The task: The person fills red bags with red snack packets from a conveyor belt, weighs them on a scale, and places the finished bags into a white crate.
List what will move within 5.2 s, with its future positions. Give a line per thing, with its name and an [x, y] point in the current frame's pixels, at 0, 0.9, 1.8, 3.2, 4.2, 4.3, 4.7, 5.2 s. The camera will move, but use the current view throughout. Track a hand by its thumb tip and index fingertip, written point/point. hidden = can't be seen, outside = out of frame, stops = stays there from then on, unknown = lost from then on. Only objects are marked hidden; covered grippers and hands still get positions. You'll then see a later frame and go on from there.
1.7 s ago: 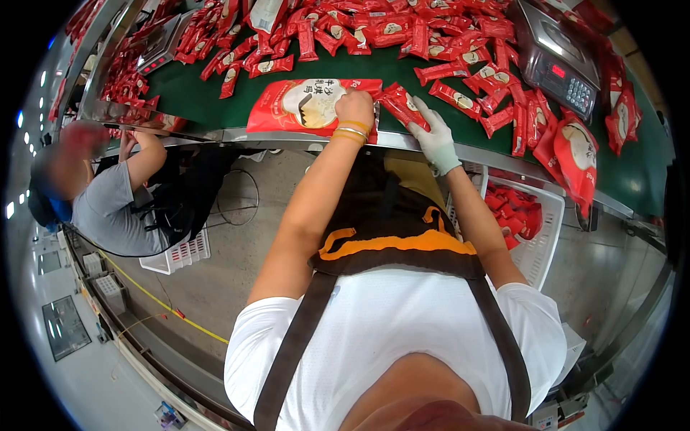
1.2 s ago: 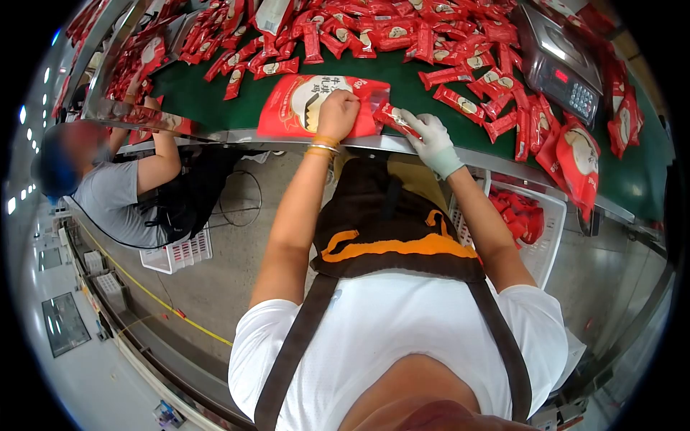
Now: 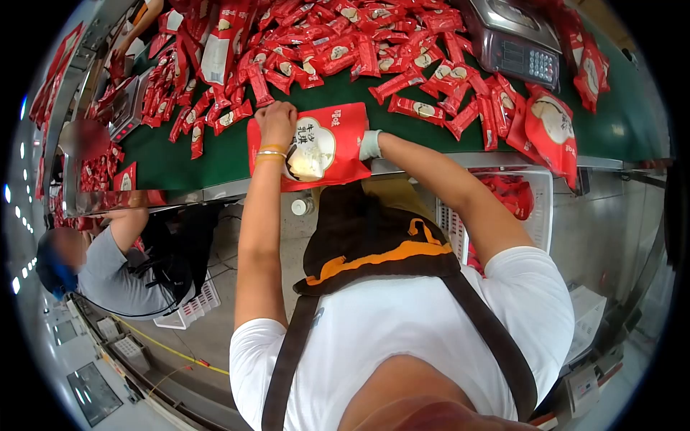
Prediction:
small red snack packet: hidden hidden hidden hidden hidden hidden [344, 62] [384, 96]
left hand: [294, 108]/[292, 107] [301, 127]/[286, 106] [300, 126]/[286, 106] [289, 132]/[275, 113] [308, 137]/[301, 113] stops
right hand: [338, 145]/[331, 142] [403, 89]/[394, 73] [326, 144]/[320, 139] [397, 95]/[382, 68] [341, 146]/[330, 141] [342, 145]/[334, 142] [359, 69]/[354, 55] [398, 112]/[397, 92]

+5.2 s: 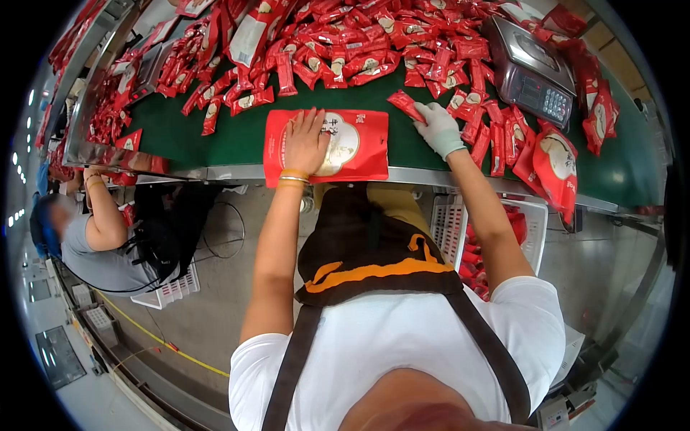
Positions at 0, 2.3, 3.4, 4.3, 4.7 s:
large red snack bag: [327, 145] [547, 62] [547, 62] [543, 58] [610, 175]
left hand: [326, 129]/[320, 106] [402, 144]/[391, 120] [382, 160]/[381, 140] [299, 234]/[317, 236] [326, 198]/[324, 191]
right hand: [418, 123]/[420, 105] [572, 89]/[550, 77] [483, 55]/[487, 44] [562, 72]/[553, 74] [617, 145]/[613, 137]

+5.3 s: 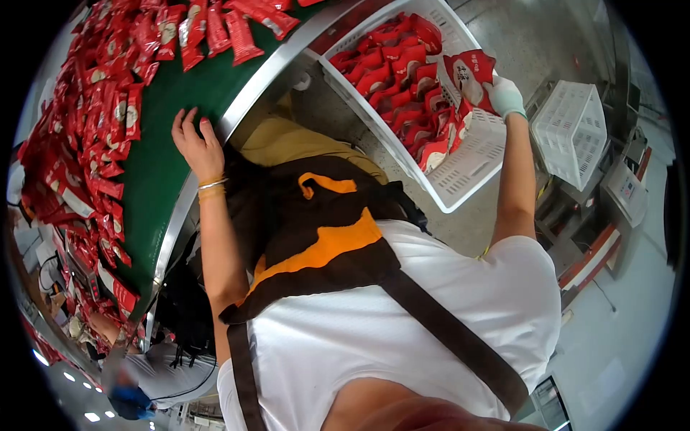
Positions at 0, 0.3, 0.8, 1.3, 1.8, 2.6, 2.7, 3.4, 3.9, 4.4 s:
large red snack bag: [471, 79] [469, 58] [450, 71] hidden hidden hidden hidden hidden hidden hidden
large red snack bag: outside outside outside outside outside [150, 175] [133, 203] hidden hidden hidden
left hand: [204, 117]/[195, 108] [214, 106]/[198, 99] [212, 109]/[198, 100] [213, 109]/[194, 101] [207, 116]/[189, 108] [151, 228]/[139, 207] [150, 224]/[136, 207] [170, 155]/[150, 154] stops
right hand: [483, 79]/[486, 75] [482, 63]/[484, 63] [460, 65]/[459, 60] [383, 9]/outside unknown

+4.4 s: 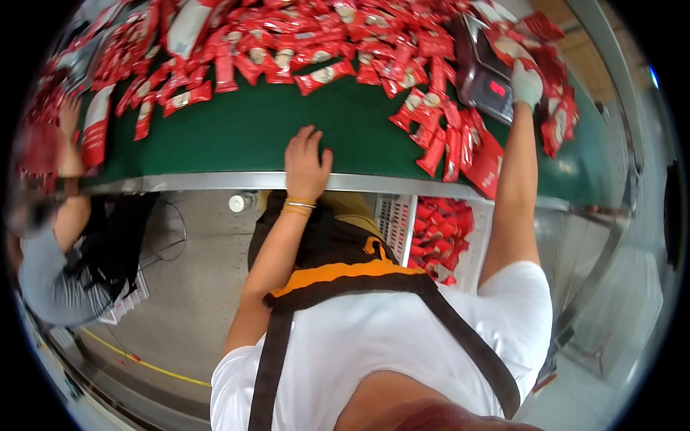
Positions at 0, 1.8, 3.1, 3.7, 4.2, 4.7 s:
large red snack bag: [485, 159] [485, 159] [494, 148] outside outside [501, 20]
large red snack bag: hidden outside [383, 192] [401, 169] [397, 169] [366, 145]
left hand: [327, 148]/[319, 130] [162, 9]/[169, 7] [312, 157]/[321, 151] [355, 146]/[358, 140] [355, 145]/[358, 139] [299, 135]/[302, 127]
right hand: [516, 58]/[523, 72] [436, 135]/[436, 125] [522, 168]/[524, 161] outside outside [542, 76]/[547, 70]

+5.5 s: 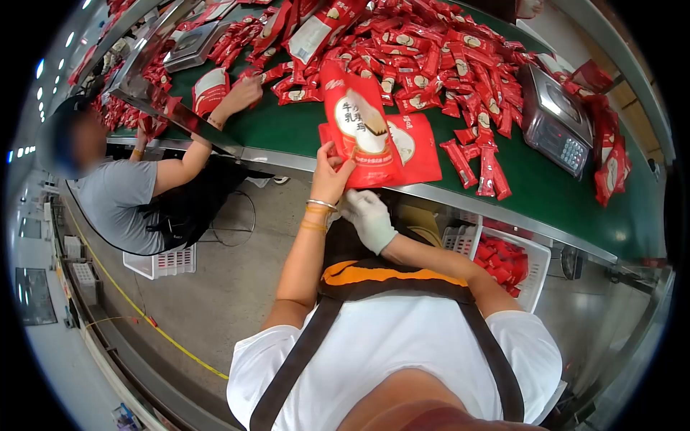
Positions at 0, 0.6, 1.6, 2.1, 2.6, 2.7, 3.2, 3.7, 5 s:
large red snack bag: [361, 124] [375, 153] [390, 145] stops
pile of red snack packets: [426, 59] [426, 59] [434, 75] [437, 72] [442, 74] [436, 71] [436, 62] [427, 74] [437, 76]
left hand: [347, 153]/[336, 143] [344, 128]/[346, 104] [422, 104]/[396, 64] [418, 81]/[386, 47] [422, 56]/[395, 30] [429, 49]/[400, 24] outside [401, 55]/[388, 50] [368, 84]/[352, 62]
right hand: [354, 190]/[352, 195] [381, 162]/[387, 137] [465, 121]/[484, 104] [517, 117]/[522, 118] [485, 60]/[471, 54] [464, 49]/[450, 45] [478, 7]/[478, 8] [504, 43]/[505, 53] [539, 122]/[533, 122]

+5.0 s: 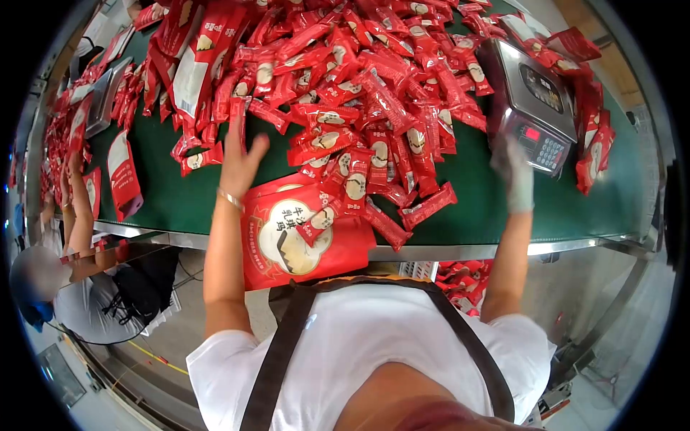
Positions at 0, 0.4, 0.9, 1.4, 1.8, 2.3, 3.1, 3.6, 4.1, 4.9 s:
large red snack bag: [302, 232] [302, 232] [302, 232] [302, 232] [302, 232] [292, 231] [279, 232] stops
handful of red snack packets: hidden hidden hidden hidden hidden hidden [363, 136] [379, 127] [340, 160] [390, 207]
pile of red snack packets: [361, 92] [363, 81] [373, 94] [374, 100] [375, 79] [339, 135] stops
left hand: [265, 136]/[239, 108] [322, 85]/[304, 74] outside [341, 193]/[356, 153] [351, 104]/[367, 74] [321, 257]/[322, 227] [339, 242]/[337, 220] [338, 244]/[344, 227] [336, 244]/[350, 225] [343, 227]/[328, 212]
right hand: [513, 141]/[504, 134] [428, 66]/[394, 69] [425, 0]/[418, 1] [392, 203]/[399, 173] [411, 129]/[429, 99] [361, 186]/[372, 171] [375, 152]/[365, 127] [390, 142]/[398, 106] [349, 176]/[347, 138] [398, 229]/[396, 202]

